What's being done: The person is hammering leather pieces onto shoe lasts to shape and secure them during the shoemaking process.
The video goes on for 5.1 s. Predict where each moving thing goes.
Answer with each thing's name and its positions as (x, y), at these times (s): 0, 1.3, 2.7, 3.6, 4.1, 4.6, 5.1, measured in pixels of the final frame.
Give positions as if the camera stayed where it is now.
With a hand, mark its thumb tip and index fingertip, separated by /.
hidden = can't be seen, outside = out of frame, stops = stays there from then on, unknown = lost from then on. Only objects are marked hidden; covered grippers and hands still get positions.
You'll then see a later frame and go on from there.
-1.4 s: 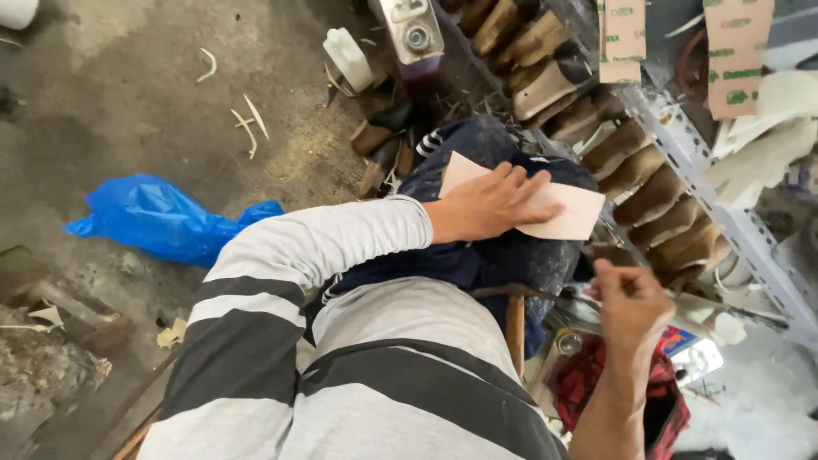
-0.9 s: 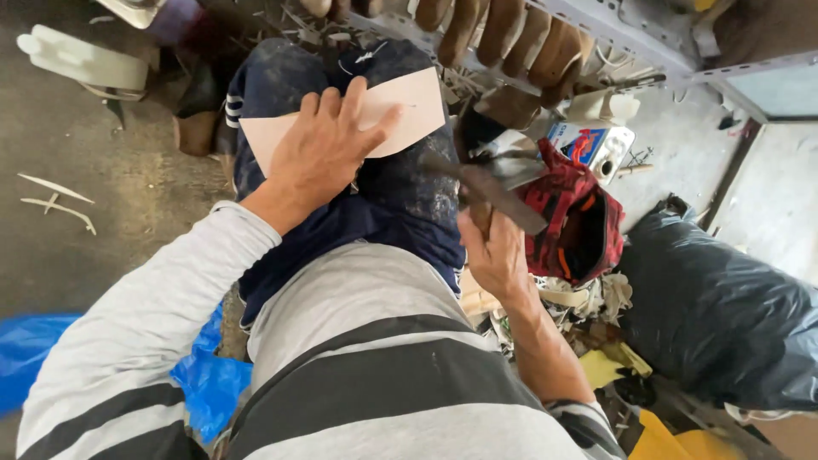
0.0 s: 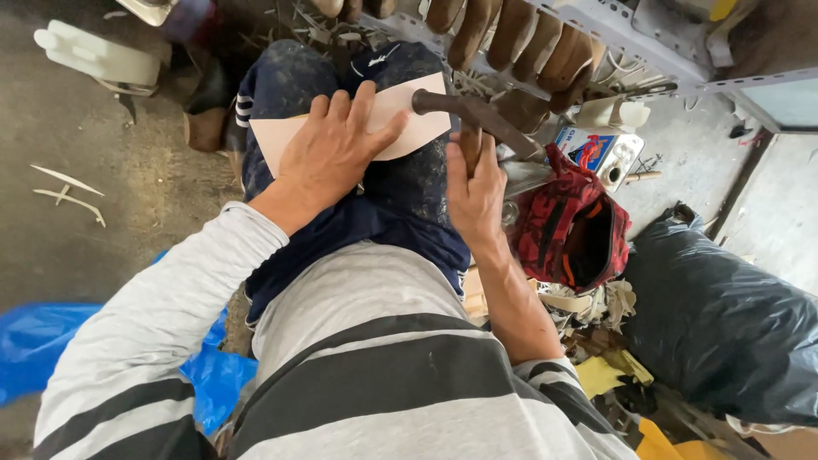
cobbler's hammer with wooden handle: (472, 128) (364, 114) (413, 175) (426, 217) stops
pink insole board with green print: (351, 124) (352, 145) (356, 138) (340, 76) (329, 34) hidden hidden
wooden shoe last with dark toe: hidden (322, 131) (331, 119) (398, 137) (368, 27) outside outside
left hand: (357, 136)/(403, 113) (300, 155)/(299, 135) (285, 147)/(298, 129) (403, 162)/(379, 55) (308, 147)/(291, 81) (296, 116)/(302, 79) (246, 107)/(264, 87)
right hand: (455, 147)/(462, 132) (321, 155)/(333, 145) (372, 190)/(379, 205) (429, 217)/(458, 145) (382, 64)/(383, 29) outside outside

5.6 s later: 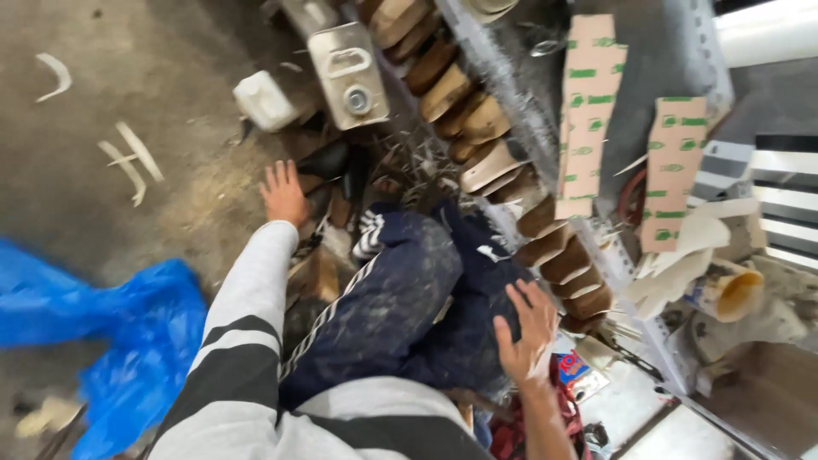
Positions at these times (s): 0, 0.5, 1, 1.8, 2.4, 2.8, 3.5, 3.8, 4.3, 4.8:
wooden shoe last with black toe: (320, 166) (320, 162) (246, 277) (574, 416) (546, 419) outside outside outside (494, 458) outside
pink insole board with green print: (672, 172) (672, 172) (674, 159) (485, 364) (508, 441) (550, 434) (535, 450) (471, 404) (475, 410) (496, 430)
left hand: (309, 199)/(292, 163) (330, 188)/(304, 153) (224, 273)/(239, 245) (464, 373)/(468, 375) (523, 432)/(552, 402) outside outside (515, 450)/(530, 389) (501, 458)/(524, 392) outside/(554, 433)
right hand: (501, 316)/(513, 288) (528, 311)/(530, 286) (655, 207)/(710, 188) outside/(534, 411) outside/(543, 441) outside outside outside/(550, 437) outside/(528, 452) outside

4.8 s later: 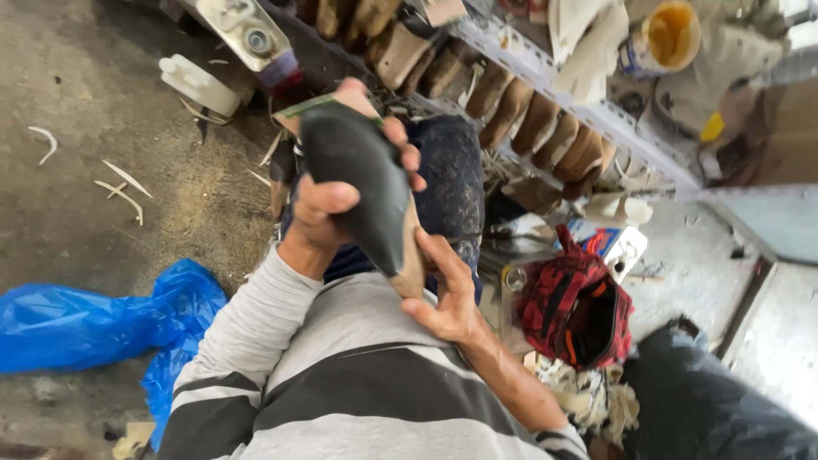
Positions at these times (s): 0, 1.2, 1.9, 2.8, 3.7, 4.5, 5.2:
wooden shoe last with black toe: (367, 194) (405, 194) hidden hidden hidden hidden hidden
pink insole board with green print: (313, 107) (393, 155) (410, 159) (415, 157) stops
left hand: (354, 192)/(361, 89) (392, 178)/(444, 134) (406, 161)/(463, 149) (415, 166)/(471, 145) (420, 168)/(471, 148) stops
right hand: (407, 302)/(421, 233) (635, 139)/(637, 138) (725, 157)/(737, 165) (731, 159)/(738, 168) (717, 159)/(734, 168) (736, 161)/(726, 159) (726, 164)/(730, 166)

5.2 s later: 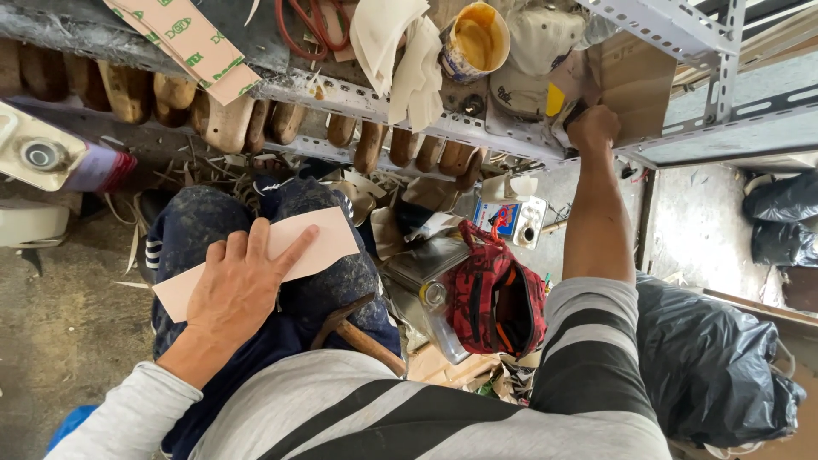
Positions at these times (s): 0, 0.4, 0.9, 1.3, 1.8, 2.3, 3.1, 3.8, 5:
cobbler's hammer with wooden handle: (355, 335) (355, 335) (355, 335) (355, 335) (355, 335) (355, 335) (355, 335) (355, 335) (372, 256)
pink insole board with green print: (259, 262) (257, 262) (256, 263) (247, 261) (230, 276) (225, 276) (213, 280) (211, 288) (230, 282)
left hand: (269, 261)/(315, 226) (268, 261)/(314, 226) (267, 261)/(315, 225) (266, 255)/(308, 221) (264, 259)/(280, 219) (263, 254)/(278, 218) (258, 262)/(287, 225) stops
right hand: (580, 124)/(584, 124) (579, 125)/(576, 127) (582, 122)/(579, 125) (498, 153)/(496, 152) (303, 257)/(304, 251) (291, 266)/(291, 266) (316, 239)/(315, 247) (311, 232)/(315, 236) (359, 276)/(354, 265)

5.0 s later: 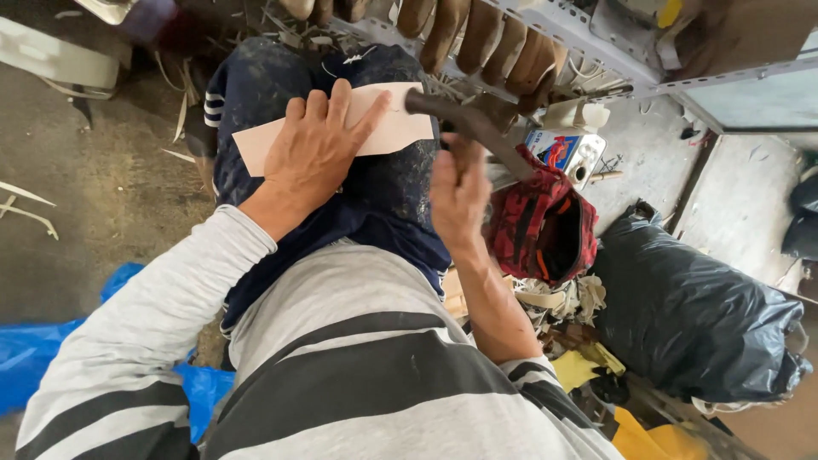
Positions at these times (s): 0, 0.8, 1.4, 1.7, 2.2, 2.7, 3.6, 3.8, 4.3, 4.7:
cobbler's hammer with wooden handle: (465, 138) (419, 130) (529, 114) (784, 17) (424, 119) (414, 112) (346, 99) (340, 93) (394, 128) (339, 142)
wooden shoe last with black toe: hidden hidden (348, 172) (342, 178) (330, 186) (306, 194) hidden hidden hidden hidden
pink insole board with green print: (335, 126) (331, 131) (343, 129) (343, 129) (327, 143) (309, 152) (284, 154) (285, 152) (288, 157) (276, 161)
left hand: (342, 129)/(385, 95) (369, 164)/(331, 73) (341, 150)/(295, 57) (355, 163)/(315, 72) (327, 163)/(286, 65) (291, 162)/(244, 61) (277, 162)/(271, 129) stops
right hand: (453, 154)/(448, 142) (385, 142)/(391, 136) (510, 107)/(511, 114) (741, 41)/(774, 31) (395, 136)/(402, 126) (378, 127)/(383, 128) (299, 145)/(316, 134) (296, 144)/(313, 128) (343, 162)/(355, 141) (294, 163)/(299, 149)

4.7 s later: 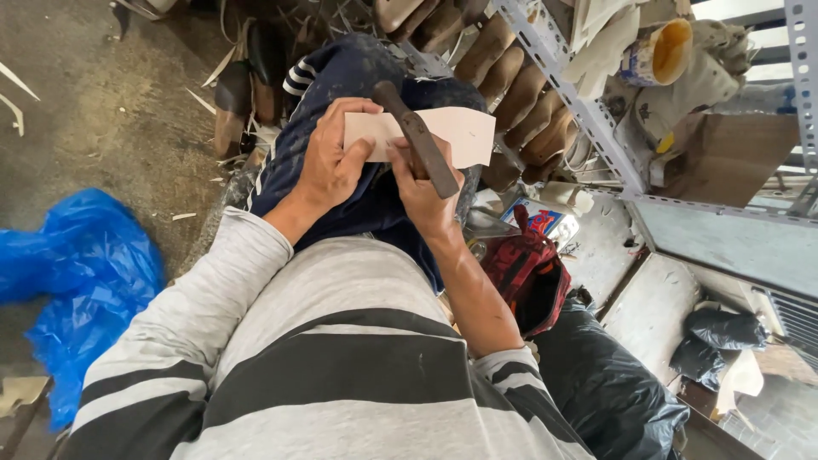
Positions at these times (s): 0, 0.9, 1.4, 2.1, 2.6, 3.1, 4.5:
cobbler's hammer with wooden handle: (417, 143) (418, 104) (462, 132) (443, 246) stops
pink insole board with green print: (419, 137) (414, 135) (411, 137) (434, 119) (471, 127) (485, 126) (492, 137)
left hand: (367, 138)/(375, 111) (369, 142)/(374, 109) (366, 141)/(372, 108) (367, 132)/(370, 95) (398, 134)/(396, 102) (408, 134)/(410, 102) (418, 145)/(424, 115)
right hand: (390, 146)/(403, 135) (388, 130)/(406, 119) (430, 148)/(442, 138) (477, 245)/(480, 267) (681, 175)/(671, 168) (669, 165)/(664, 162) (466, 145)/(473, 135)

